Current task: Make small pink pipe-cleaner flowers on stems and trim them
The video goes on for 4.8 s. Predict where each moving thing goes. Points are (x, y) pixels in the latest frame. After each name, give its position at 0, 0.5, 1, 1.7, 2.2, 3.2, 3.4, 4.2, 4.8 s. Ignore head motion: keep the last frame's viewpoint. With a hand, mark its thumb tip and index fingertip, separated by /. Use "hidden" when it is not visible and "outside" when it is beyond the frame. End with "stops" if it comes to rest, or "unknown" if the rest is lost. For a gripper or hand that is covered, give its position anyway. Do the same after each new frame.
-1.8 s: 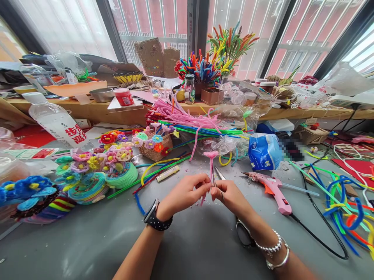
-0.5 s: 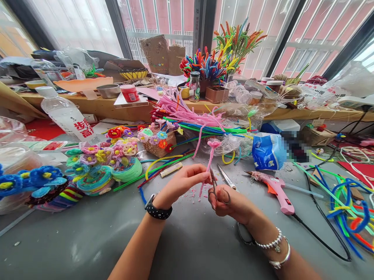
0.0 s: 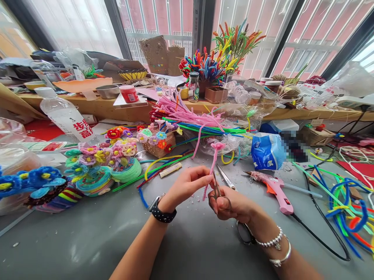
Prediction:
pink pipe-cleaner flower on a stem: (214, 161) (222, 167) (207, 155) (192, 150) (190, 151) (192, 152) (192, 153) (191, 151) (188, 152)
small silver scissors: (217, 191) (215, 203) (210, 186) (218, 174) (218, 184) (222, 189) (205, 200) (213, 183) (201, 191)
left hand: (214, 179)/(216, 185) (217, 190)/(214, 198) (209, 173)/(215, 179) (197, 160)/(199, 162) (194, 161)/(195, 164) (194, 161)/(195, 165) (194, 161)/(195, 164) (193, 160)/(194, 163) (190, 160)/(191, 165)
right hand: (218, 201)/(218, 211) (217, 227)/(213, 226) (211, 188)/(208, 200) (223, 173)/(227, 185) (223, 184)/(226, 193) (226, 193)/(228, 200) (211, 206)/(212, 212) (218, 190)/(218, 196) (208, 187)/(212, 194)

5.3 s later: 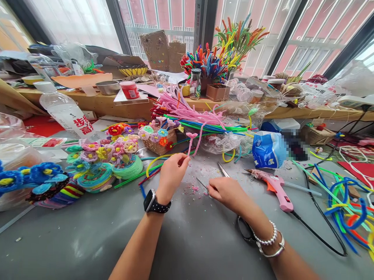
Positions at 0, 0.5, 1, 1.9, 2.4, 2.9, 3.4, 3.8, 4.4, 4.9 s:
pink pipe-cleaner flower on a stem: (189, 149) (196, 156) (195, 159) (200, 174) stops
small silver scissors: (205, 186) (215, 182) (213, 178) (214, 187) (212, 188) stops
long yellow pipe cleaner: (158, 159) (158, 159) (158, 159) (158, 159) (166, 152) (211, 161) (212, 163) (210, 163) (203, 156) (188, 154)
left hand: (189, 158)/(190, 162) (184, 163)/(184, 166) (183, 166)/(183, 169) (153, 164)/(153, 159) (158, 156)/(157, 156) (190, 159)/(192, 157) (191, 159)/(194, 156) (191, 158)/(194, 156) (204, 161)/(206, 164) (206, 159)/(206, 165)
right hand: (211, 185)/(215, 192) (216, 179)/(220, 186) (216, 179)/(219, 188) (217, 182)/(223, 192) (216, 183)/(221, 191) (234, 161)/(222, 171) (225, 185)/(227, 189) (226, 174)/(222, 184) (218, 174)/(215, 177) (213, 185)/(210, 178)

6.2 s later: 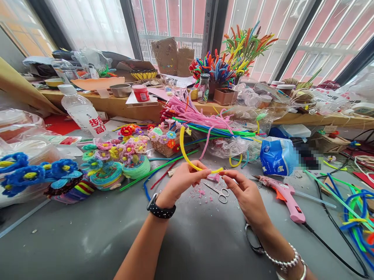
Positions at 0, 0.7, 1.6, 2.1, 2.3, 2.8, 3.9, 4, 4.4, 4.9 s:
long yellow pipe cleaner: (189, 161) (197, 167) (197, 174) (198, 167) (197, 165) (195, 153) (196, 163) (194, 161) (195, 224) (209, 213)
left hand: (213, 172)/(208, 177) (223, 183)/(219, 180) (224, 179)/(221, 173) (222, 178)/(214, 168) (221, 178)/(213, 170) (215, 170)/(208, 164) (222, 175)/(218, 174) (219, 175)/(218, 168) (223, 178)/(223, 182) (227, 179)/(225, 179)
right hand: (224, 178)/(218, 175) (225, 179)/(221, 181) (229, 177)/(226, 174) (228, 181)/(223, 178) (226, 181)/(221, 179) (231, 175)/(224, 171) (225, 178)/(223, 180) (228, 177)/(225, 178) (229, 180)/(223, 179) (230, 176)/(226, 181)

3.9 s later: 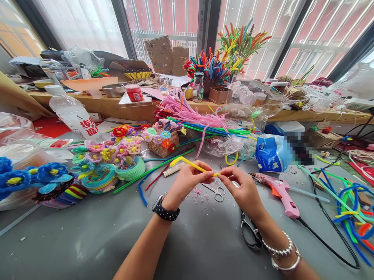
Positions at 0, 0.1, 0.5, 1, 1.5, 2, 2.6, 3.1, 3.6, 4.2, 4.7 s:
long yellow pipe cleaner: (191, 163) (188, 161) (190, 224) (203, 213) (217, 212) (198, 192) (169, 193) (174, 197) (180, 197) (180, 199) (179, 204)
large black-handled scissors: (244, 219) (244, 219) (244, 219) (244, 219) (244, 219) (243, 204) (242, 208) (249, 200) (213, 202) (210, 202) (209, 199)
left hand: (216, 174)/(212, 173) (213, 175)/(213, 167) (216, 177)/(218, 181) (221, 177)/(219, 178) (226, 180)/(224, 186) (203, 164)/(201, 167) (180, 156)/(179, 160) (189, 160)/(188, 164) (191, 162)/(189, 168) (195, 167)/(193, 172) (195, 168)/(195, 173)
right hand: (220, 177)/(218, 179) (222, 176)/(220, 177) (223, 179)/(218, 178) (224, 175)/(220, 180) (228, 173)/(227, 182) (239, 193)/(251, 203) (250, 225)/(251, 224) (265, 236)/(239, 220) (237, 237)/(214, 227) (223, 242)/(208, 224) (217, 220)/(209, 220)

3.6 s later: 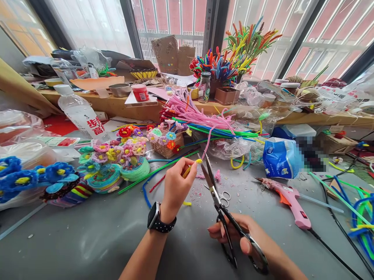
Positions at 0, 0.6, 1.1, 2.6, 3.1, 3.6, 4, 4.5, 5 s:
long yellow pipe cleaner: (185, 201) (185, 204) (184, 209) (176, 206) (162, 198) (158, 181) stops
large black-handled scissors: (220, 209) (218, 209) (215, 205) (220, 205) (252, 216) (262, 209) (261, 209) (261, 208) (271, 215)
left hand: (197, 165)/(195, 170) (201, 170)/(199, 175) (201, 171)/(201, 177) (183, 165)/(183, 170) (164, 162)/(162, 158) (209, 164)/(210, 168) (213, 159)/(213, 157) (210, 159)/(211, 158) (210, 179)/(208, 168)
right hand: (247, 249)/(220, 235) (231, 254)/(214, 231) (225, 229)/(214, 226) (220, 219)/(227, 230) (247, 233)/(269, 241) (269, 224)/(272, 230) (265, 226)/(273, 233) (280, 237)/(275, 233) (209, 182)/(206, 175)

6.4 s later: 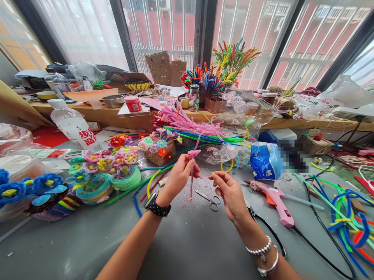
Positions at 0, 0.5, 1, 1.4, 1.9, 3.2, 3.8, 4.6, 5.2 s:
pink pipe-cleaner flower on a stem: (192, 165) (199, 171) (199, 171) (200, 172) (202, 174) (201, 176) (201, 178) (201, 178) (205, 180)
left hand: (194, 159)/(194, 163) (210, 175)/(206, 184) (210, 179)/(211, 182) (210, 181)/(208, 185) (208, 183)/(205, 187) (205, 185)/(202, 191) (209, 186)/(203, 192) (209, 186)/(206, 193) (212, 188)/(204, 195)
right hand: (214, 176)/(212, 176) (211, 177)/(211, 180) (214, 179)/(209, 179) (215, 182)/(209, 180) (213, 183)/(208, 183) (211, 185)/(209, 187) (211, 181)/(210, 188) (210, 181)/(214, 191) (213, 179)/(218, 192)

